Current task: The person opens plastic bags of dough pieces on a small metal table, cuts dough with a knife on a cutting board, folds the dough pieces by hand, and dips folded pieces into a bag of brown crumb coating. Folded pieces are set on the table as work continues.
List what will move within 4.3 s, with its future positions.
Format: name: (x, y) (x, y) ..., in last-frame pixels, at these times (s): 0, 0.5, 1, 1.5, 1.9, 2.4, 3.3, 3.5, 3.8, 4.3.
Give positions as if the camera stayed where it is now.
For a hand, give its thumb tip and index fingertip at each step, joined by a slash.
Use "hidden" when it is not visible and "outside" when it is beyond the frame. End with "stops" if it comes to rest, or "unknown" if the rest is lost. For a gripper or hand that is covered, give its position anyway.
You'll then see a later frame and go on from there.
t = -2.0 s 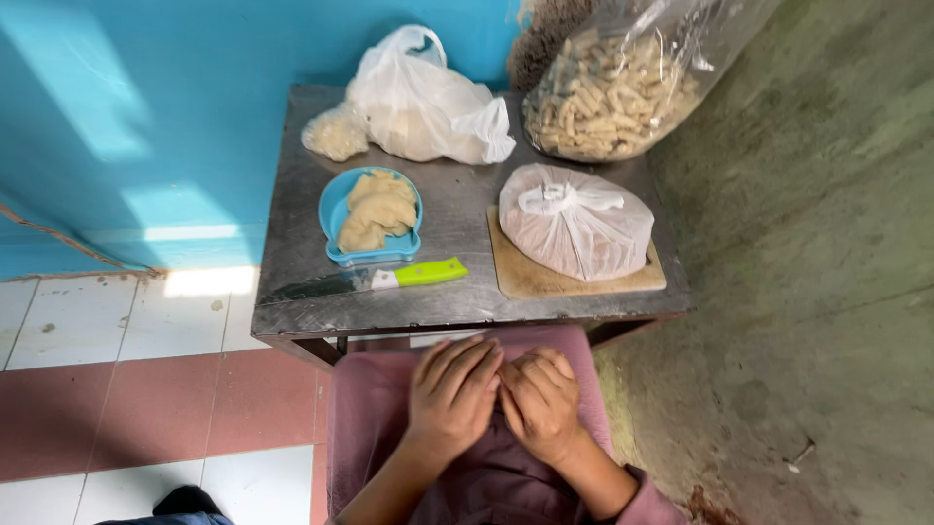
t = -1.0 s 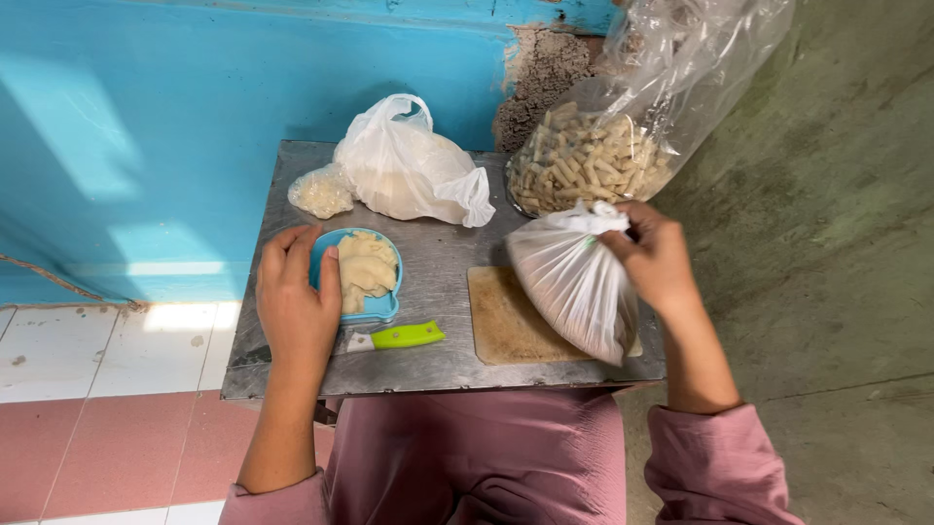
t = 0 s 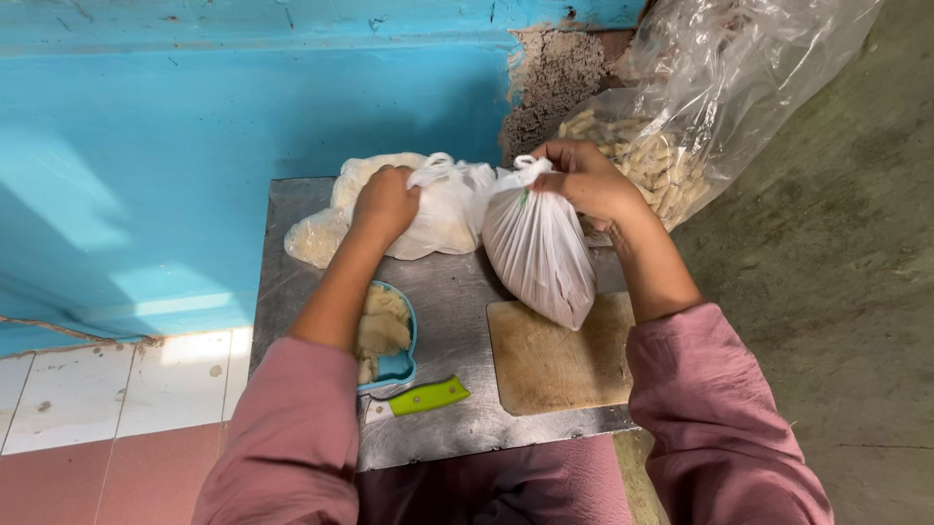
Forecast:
white plastic bag of brown crumbs: (537, 248) (493, 222) (492, 220) (496, 196) stops
white plastic bag of dough sheets: (423, 209) (403, 234) (378, 211) stops
small clear bag of dough: (314, 239) (314, 239) (305, 219) (234, 195) (462, 290) (614, 255) stops
large clear bag of dough rolls: (654, 153) (654, 153) (654, 153) (654, 153) (654, 153) (654, 153) (639, 150) (639, 161) (631, 148) (624, 153)
left hand: (419, 188)/(416, 175) (373, 195)/(385, 190) (312, 212)/(281, 155) (265, 203)/(242, 187) (482, 324)/(427, 221) (447, 262)/(460, 229) (751, 51)/(739, 65) (689, 137)/(712, 131) (564, 72)/(589, 85) (549, 74)/(556, 87)
right hand: (533, 185)/(527, 171) (506, 159)/(502, 144) (507, 221)/(504, 179) (435, 283)/(426, 193) (467, 319)/(479, 257) (621, 274)/(643, 239) (743, 83)/(747, 71) (750, 105)/(732, 115) (726, 157)/(717, 148) (733, 180)/(731, 161)

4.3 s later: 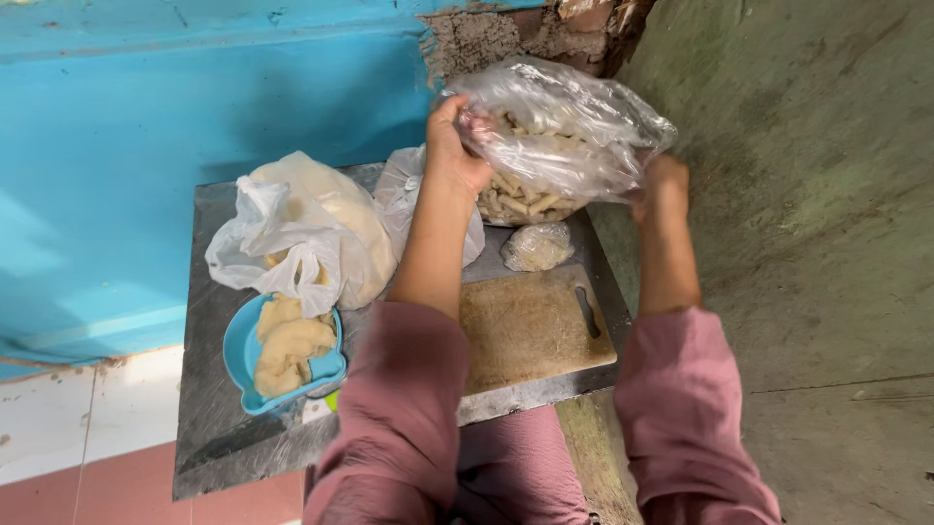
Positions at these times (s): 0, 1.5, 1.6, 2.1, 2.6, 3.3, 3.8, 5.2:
white plastic bag of dough sheets: (302, 233) (302, 233) (302, 233) (302, 233) (302, 233) (327, 229) (309, 229) (298, 229)
large clear bag of dough rolls: (547, 146) (546, 148) (548, 143) (558, 138) (550, 120) (563, 128) stops
left hand: (461, 76)/(470, 88) (465, 45)/(473, 46) (465, 47)/(475, 45) (509, 86)/(528, 48) (523, 230)/(547, 180) (253, 188)/(248, 186) (218, 203)/(216, 190) (216, 183)/(219, 185)
right hand: (653, 162)/(651, 143) (645, 123)/(644, 123) (666, 112)/(653, 98) (645, 83)/(635, 87) (605, 73)/(594, 50) (480, 231)/(479, 230) (365, 206)/(354, 182) (343, 268)/(317, 237)

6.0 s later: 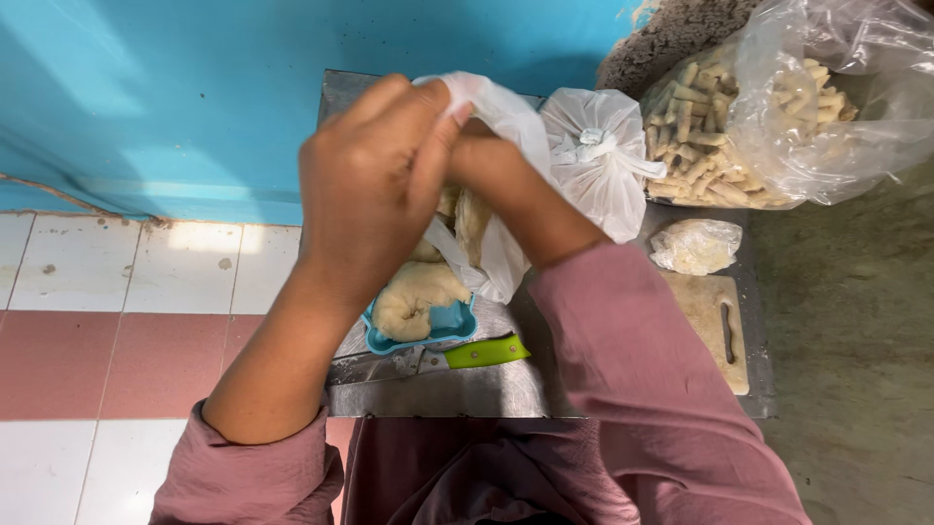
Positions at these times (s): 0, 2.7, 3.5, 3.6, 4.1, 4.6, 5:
white plastic bag of dough sheets: (489, 190) (457, 124) (407, 147) (413, 155) stops
blue bowl of dough: (420, 299) (420, 299) (420, 299) (420, 299) (415, 290) (472, 296) (844, 341)
wooden cutting board: (703, 324) (703, 324) (703, 324) (703, 324) (703, 324) (703, 324) (662, 356)
folded dough sheet: hidden (523, 197) (510, 283) (514, 291) (564, 312) stops
left hand: (458, 114)/(455, 103) outside (253, 163)/(251, 146) (241, 197)/(206, 160) (392, 434)/(385, 429) (548, 432)/(558, 414) (647, 386)/(643, 330)
right hand: (400, 120)/(372, 83) (505, 176)/(511, 167) (491, 276)/(487, 241) (491, 288)/(486, 244) (453, 290)/(466, 265) (519, 316)/(520, 274) (837, 395)/(900, 342)

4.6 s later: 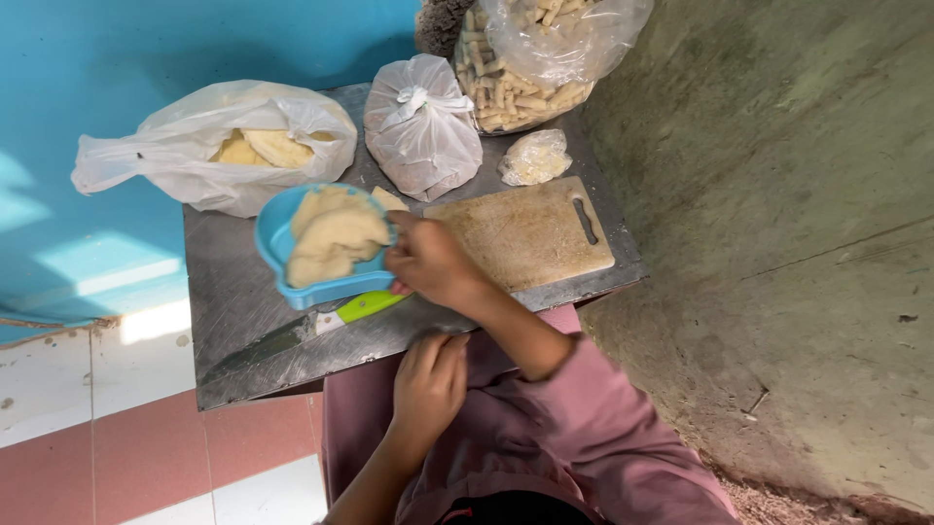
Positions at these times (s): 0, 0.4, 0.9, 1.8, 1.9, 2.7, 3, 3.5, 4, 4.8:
white plastic bag of brown crumbs: (422, 127) (422, 127) (422, 127) (422, 127) (422, 127) (422, 127) (422, 127) (422, 127) (428, 127) (423, 147)
blue bowl of dough: (327, 242) (615, 171) (615, 206) (573, 172) (572, 172) (566, 153) stops
wooden cutting board: (522, 238) (511, 245) (482, 270) (462, 267) stops
green-handled knife: (314, 324) (314, 324) (314, 324) (265, 146) (275, 101) (415, 155) (428, 136) (358, 132) stops
left hand: (462, 352)/(463, 333) (541, 288)/(522, 241) (487, 319)/(479, 274) (279, 166)/(251, 116) (295, 125)/(259, 81) (470, 210)/(482, 204) (384, 153)/(388, 127) (354, 178)/(359, 151) (440, 107)/(425, 77) (414, 92)/(417, 100)
right hand: (390, 255)/(385, 222) (652, 224)/(675, 162) (653, 236)/(661, 196) (612, 184)/(646, 127) (609, 184)/(646, 126) (505, 232)/(506, 156) (444, 194)/(448, 151) (391, 143)/(390, 131) (444, 103)/(440, 91) (426, 99)/(428, 93)

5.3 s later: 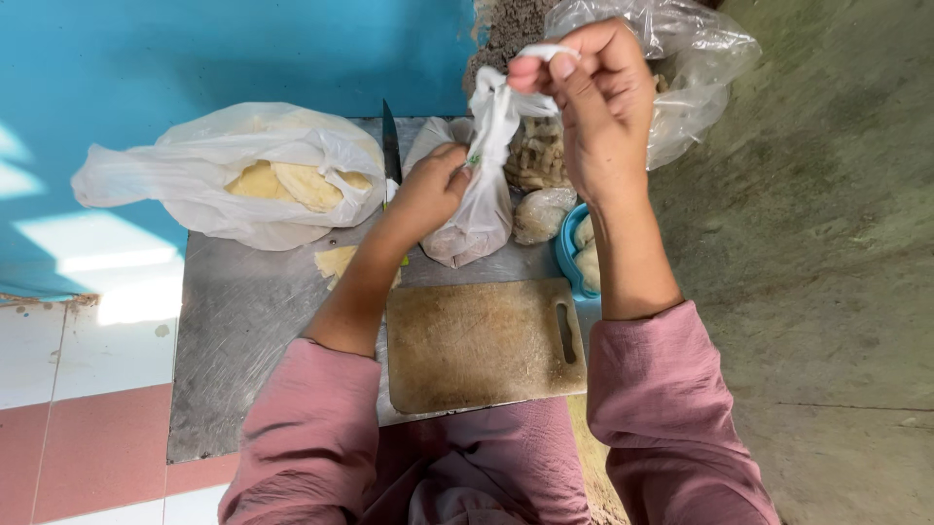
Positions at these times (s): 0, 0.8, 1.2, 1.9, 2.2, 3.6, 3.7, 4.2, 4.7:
white plastic bag of brown crumbs: (467, 197) (462, 188) (455, 190) (442, 189) (457, 186) (468, 209) (468, 209) (461, 182) (467, 199)
left hand: (465, 161)/(469, 139) (436, 171)/(430, 172) (392, 153)/(407, 158) (369, 151)/(383, 127) (359, 190)/(329, 167) (407, 194)/(369, 162) (420, 188)/(378, 190) (341, 151)/(360, 140) (407, 171)/(409, 175)
right hand: (559, 59)/(554, 52) (449, 256)/(445, 241) (515, 164)/(505, 162) (494, 188)/(502, 190) (552, 134)/(535, 128) (525, 186)/(548, 177) (518, 199)/(559, 182) (572, 186)/(557, 182) (559, 174)/(538, 163)

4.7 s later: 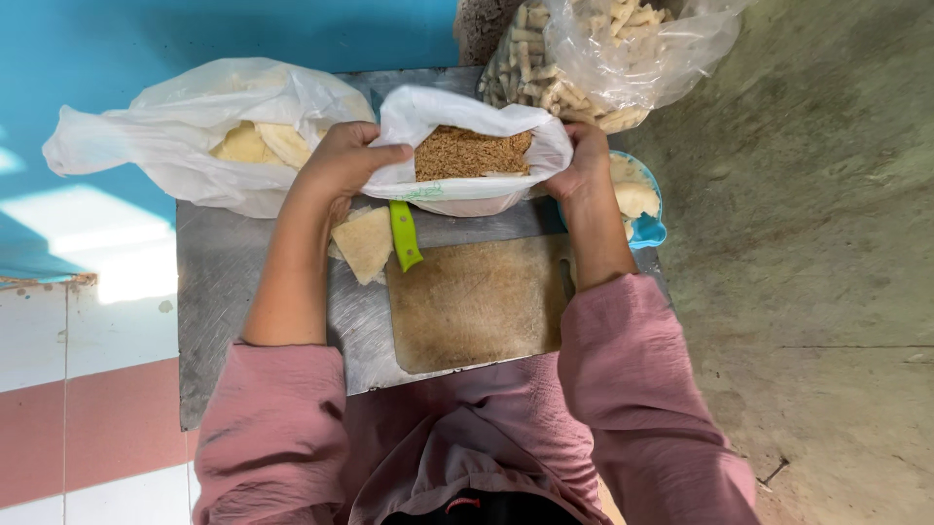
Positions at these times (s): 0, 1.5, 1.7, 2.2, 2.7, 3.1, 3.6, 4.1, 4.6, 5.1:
folded dough sheet: (365, 244) (348, 272) (395, 248) (493, 270) (468, 299) (474, 306) (543, 312) (519, 306) (492, 305) (477, 311)
folded dough sheet: hidden hidden (335, 272) (291, 285) (293, 296) stops
folded dough sheet: hidden hidden hidden hidden hidden hidden (497, 296) (322, 287) (319, 294) (319, 294)
left hand: (399, 125)/(402, 130) (334, 280)/(343, 265) (330, 285)/(335, 271) (344, 289)/(329, 270) (448, 313)/(429, 281) (467, 314)/(446, 266) (489, 316)/(470, 273) (307, 292)/(282, 258) (439, 335)/(435, 304) (428, 310)/(433, 302)
right hand: (559, 124)/(537, 113) (379, 241)/(372, 233) (430, 215)/(423, 212) (501, 288)/(498, 266) (501, 303)/(500, 295) (496, 311)/(489, 301) (537, 301)/(538, 294) (543, 304)/(539, 295) (502, 304)/(502, 297) (533, 307)/(532, 302)

